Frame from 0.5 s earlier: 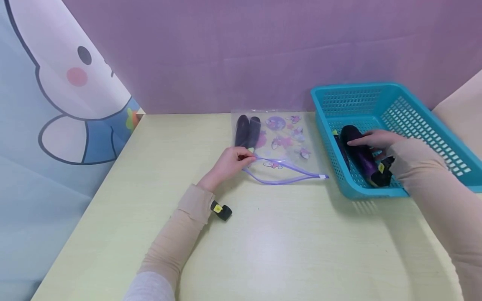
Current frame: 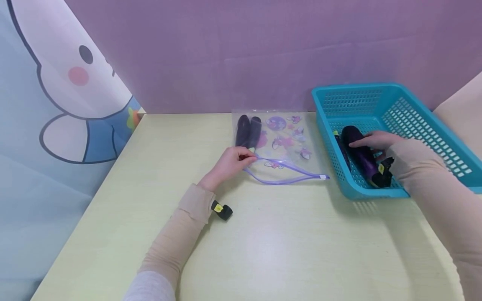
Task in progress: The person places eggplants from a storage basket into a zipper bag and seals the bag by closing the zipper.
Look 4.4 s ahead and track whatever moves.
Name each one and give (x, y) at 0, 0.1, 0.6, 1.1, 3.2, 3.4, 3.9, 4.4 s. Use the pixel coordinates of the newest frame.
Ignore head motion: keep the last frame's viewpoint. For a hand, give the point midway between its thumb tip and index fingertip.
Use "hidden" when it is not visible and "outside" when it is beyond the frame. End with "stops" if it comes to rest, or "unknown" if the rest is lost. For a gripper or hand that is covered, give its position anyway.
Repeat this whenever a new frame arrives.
large purple eggplant with pale stem: (362, 156) (362, 156) (362, 156) (363, 152) (368, 133) (368, 131) (367, 129) (370, 123)
right hand: (359, 140) (359, 139) (358, 140) (360, 138) (368, 118) (368, 115) (364, 112) (369, 108)

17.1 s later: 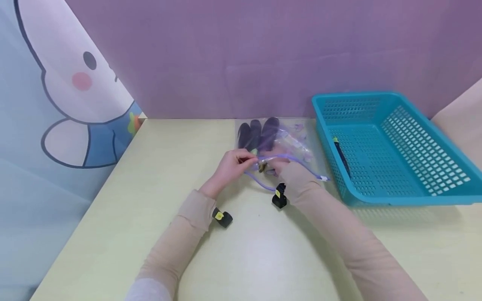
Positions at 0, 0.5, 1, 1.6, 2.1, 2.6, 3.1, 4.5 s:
right hand: (264, 165) (262, 169) (259, 166) (264, 175) (265, 186) (269, 194) (269, 183) unknown

